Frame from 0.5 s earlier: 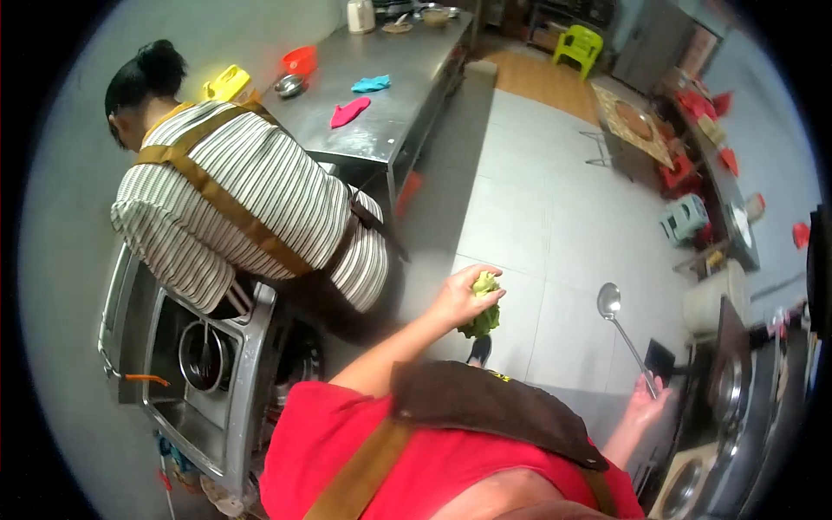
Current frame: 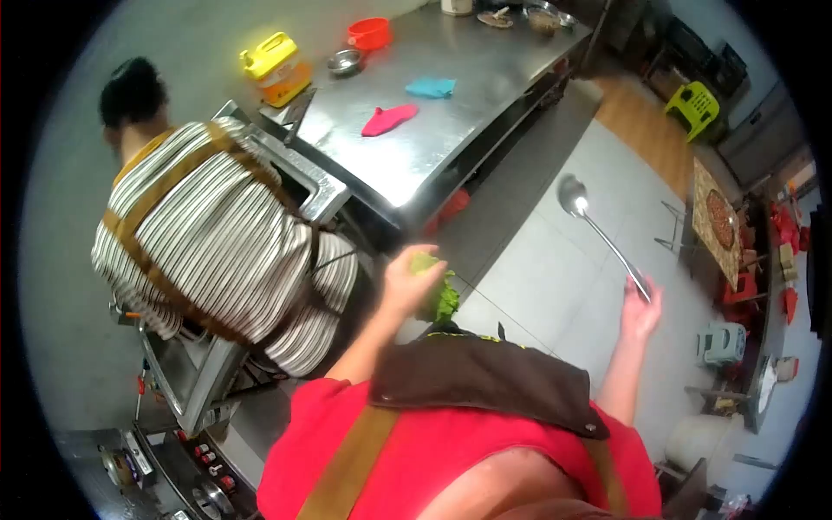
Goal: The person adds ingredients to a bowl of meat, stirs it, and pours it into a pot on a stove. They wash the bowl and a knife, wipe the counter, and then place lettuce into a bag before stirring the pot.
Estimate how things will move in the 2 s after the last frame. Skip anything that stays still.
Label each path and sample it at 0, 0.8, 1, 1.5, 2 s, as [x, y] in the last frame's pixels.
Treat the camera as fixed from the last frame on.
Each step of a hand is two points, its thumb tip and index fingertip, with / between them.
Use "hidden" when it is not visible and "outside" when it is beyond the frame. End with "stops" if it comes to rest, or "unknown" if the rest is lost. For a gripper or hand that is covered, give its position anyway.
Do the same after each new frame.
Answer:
metal ladle: [603, 237] [461, 48] [412, 25] [398, 33] [425, 31]
bunch of green lettuce: [437, 289] [420, 142] [426, 140] [483, 148] [520, 182]
left hand: [443, 265]/[435, 251] [410, 128]/[401, 127] [411, 134]/[400, 136] [467, 143]/[455, 149] [517, 175]/[509, 182]
right hand: [659, 290]/[645, 279] [512, 62]/[499, 64] [445, 33]/[435, 37] [421, 68]/[411, 63] [549, 52]/[548, 53]

